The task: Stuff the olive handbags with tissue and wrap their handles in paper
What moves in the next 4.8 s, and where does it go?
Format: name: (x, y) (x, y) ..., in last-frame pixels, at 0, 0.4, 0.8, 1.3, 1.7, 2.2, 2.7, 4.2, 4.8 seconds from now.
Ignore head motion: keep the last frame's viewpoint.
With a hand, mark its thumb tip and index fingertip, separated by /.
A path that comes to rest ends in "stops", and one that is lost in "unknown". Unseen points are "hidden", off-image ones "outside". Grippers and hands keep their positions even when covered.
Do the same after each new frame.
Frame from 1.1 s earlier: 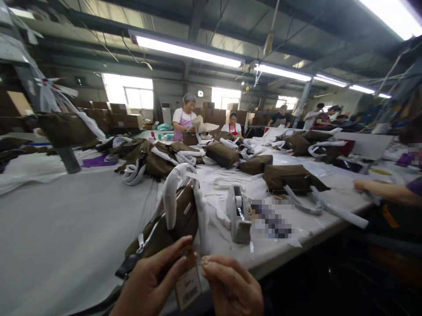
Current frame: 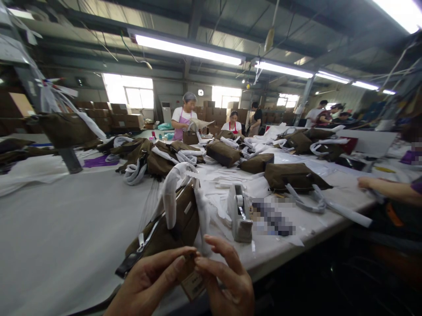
olive handbag with paper-wrapped handles: (171, 225) (171, 225) (171, 225) (171, 225) (171, 225) (165, 230) (167, 240) (175, 222) (175, 222)
brown cardboard hang tag: (192, 280) (198, 281) (200, 290) (206, 278) (202, 270) (199, 261) (196, 253) hidden (182, 236)
left hand: (186, 262)/(195, 251) (181, 249)/(192, 244) (189, 261)/(190, 260) (171, 234)/(168, 238) (176, 240)/(173, 247) (158, 213)/(147, 195) (161, 216)/(180, 207) (176, 223)/(171, 214) (179, 228)/(183, 222)
right hand: (202, 263)/(196, 266) (207, 262)/(199, 262) (205, 265)/(200, 267) (211, 266)/(210, 247) (180, 272)/(177, 260) (196, 210)/(194, 206) (176, 215)/(168, 213) (181, 233)/(176, 233) (185, 226)/(188, 223)

